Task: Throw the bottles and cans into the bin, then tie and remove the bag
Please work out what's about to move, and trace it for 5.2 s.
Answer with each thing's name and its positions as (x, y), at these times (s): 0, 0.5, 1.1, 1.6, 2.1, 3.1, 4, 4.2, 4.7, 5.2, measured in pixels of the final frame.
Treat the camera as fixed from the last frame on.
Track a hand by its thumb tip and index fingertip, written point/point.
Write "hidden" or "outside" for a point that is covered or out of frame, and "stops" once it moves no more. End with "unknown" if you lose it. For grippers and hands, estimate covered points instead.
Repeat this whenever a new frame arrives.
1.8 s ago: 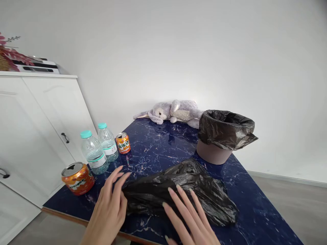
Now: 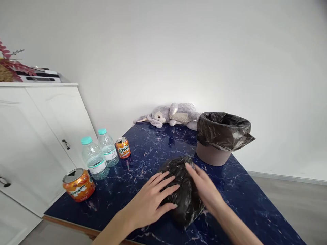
flat black spare trash bag: (183, 189) (184, 189) (184, 181) (190, 185) (194, 183) (226, 190) (228, 185) stops
left hand: (174, 206)/(181, 187) (179, 189)/(183, 176) (167, 202)/(171, 182) (177, 171)/(174, 174) (177, 172)/(181, 164) (156, 168)/(159, 164) (158, 163)/(160, 155) (157, 162)/(159, 154) (150, 160)/(152, 166) (151, 163)/(151, 169)
right hand: (189, 167)/(191, 157) (181, 181)/(178, 170) (193, 204)/(187, 204) (203, 183)/(202, 171) (176, 181)/(176, 170) (219, 195)/(213, 176) (173, 171)/(167, 168) (171, 175)/(163, 173) (171, 175)/(169, 184) (171, 180)/(173, 188)

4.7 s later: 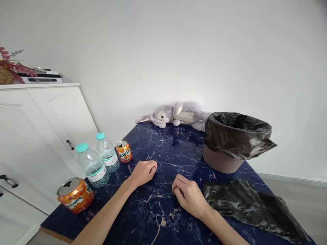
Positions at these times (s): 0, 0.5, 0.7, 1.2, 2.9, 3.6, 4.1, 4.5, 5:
mauve plastic bin: (224, 159) (224, 159) (224, 159) (224, 159) (225, 160) (195, 168) (181, 188) stops
black bin liner: (238, 135) (238, 135) (238, 135) (238, 135) (234, 136) (200, 142) (185, 155) (187, 158) (187, 158)
left hand: (153, 166)/(155, 172) (154, 169)/(154, 176) (154, 169)/(154, 176) (154, 169)/(155, 176) (154, 169)/(155, 176) (153, 169)/(155, 176) (153, 170)/(155, 173) (152, 171)/(154, 174) (96, 206)/(98, 209)
right hand: (176, 185)/(174, 195) (176, 190)/(178, 200) (176, 191)/(178, 200) (176, 191)/(179, 200) (225, 129)/(224, 125) (201, 139)/(198, 138) (197, 160)/(189, 156) (199, 161)/(192, 156) (204, 161)/(194, 152)

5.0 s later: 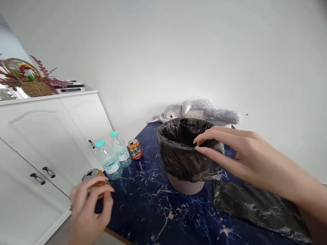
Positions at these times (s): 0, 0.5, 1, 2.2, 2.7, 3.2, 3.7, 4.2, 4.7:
clear water bottle with teal cap: (109, 161) (109, 161) (113, 164) (191, 114) (194, 134) stops
clear water bottle with teal cap: (121, 150) (121, 150) (121, 150) (121, 150) (121, 150) (118, 154) (181, 121) (201, 137) (201, 137)
left hand: (111, 190)/(112, 192) (95, 165)/(77, 150) (112, 154)/(108, 145) (169, 106)/(147, 93) (124, 127)/(120, 119) (118, 143)/(116, 139) (182, 112)/(175, 92) (148, 114)/(147, 111) (141, 143)/(138, 137)
right hand: (202, 151)/(194, 144) (207, 156)/(195, 149) (208, 154)/(197, 150) (212, 143)/(201, 138) (211, 149)/(201, 141) (210, 154)/(200, 145) (212, 156)/(199, 144) (212, 154)/(202, 148) (211, 156)/(202, 150)

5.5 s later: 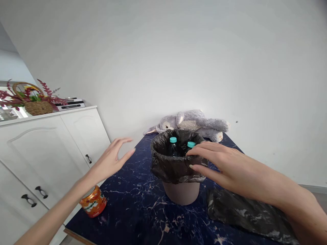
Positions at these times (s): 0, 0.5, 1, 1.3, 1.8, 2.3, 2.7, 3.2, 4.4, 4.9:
mauve plastic bin: (181, 191) (181, 191) (181, 191) (181, 191) (181, 191) (181, 191) (181, 191) (177, 189) (166, 198) (166, 213)
black bin liner: (179, 159) (179, 159) (179, 159) (179, 159) (179, 159) (179, 159) (179, 159) (178, 157) (174, 167) (174, 178)
orange soda can: (93, 201) (101, 199) (171, 137) (172, 155) stops
left hand: (133, 151)/(133, 141) (108, 193)/(106, 174) (166, 129)/(164, 118) (141, 130)/(146, 127) (149, 170)/(149, 166) (153, 176)/(151, 167) (153, 177)/(151, 167) (153, 177)/(151, 168) (153, 180)/(154, 172) (151, 176)/(152, 176)
right hand: (193, 166)/(187, 160) (193, 166)/(185, 159) (194, 160)/(187, 156) (203, 146)/(196, 144) (211, 137)/(211, 140) (198, 136)/(199, 136) (196, 139)/(196, 136) (197, 142)/(196, 133) (193, 140)/(191, 133) (193, 138)/(191, 135)

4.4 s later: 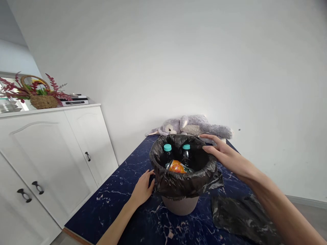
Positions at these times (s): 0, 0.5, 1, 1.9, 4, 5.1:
mauve plastic bin: (181, 201) (184, 217) (190, 204) stops
black bin liner: (184, 170) (184, 182) (184, 182) (192, 155) (189, 149) (200, 163)
left hand: (156, 182)/(158, 174) (155, 178)/(156, 178) (143, 155)/(154, 168) (133, 140)/(117, 145) unknown
right hand: (204, 145)/(200, 137) (203, 142)/(199, 140) (205, 141)/(196, 141) (253, 131)/(260, 119) (234, 122)/(221, 122) (219, 146)/(207, 157)

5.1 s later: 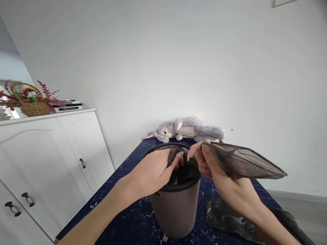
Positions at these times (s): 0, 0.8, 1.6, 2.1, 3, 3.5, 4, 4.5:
black bin liner: (185, 167) (177, 165) (181, 174) (179, 168) (207, 189) (192, 179) (185, 174) (182, 173)
left hand: (183, 155)/(178, 172) (165, 132)/(169, 151) (194, 156)/(191, 155) (176, 136)/(175, 143) (217, 195)/(223, 174) (187, 181)/(189, 164) (173, 164)/(178, 179) unknown
right hand: (200, 150)/(192, 161) (198, 145)/(189, 160) (185, 161)/(176, 166) (198, 139)/(194, 154) (175, 167)/(171, 185) (184, 157)/(174, 174) (194, 159)/(186, 165) (197, 152)/(196, 160)

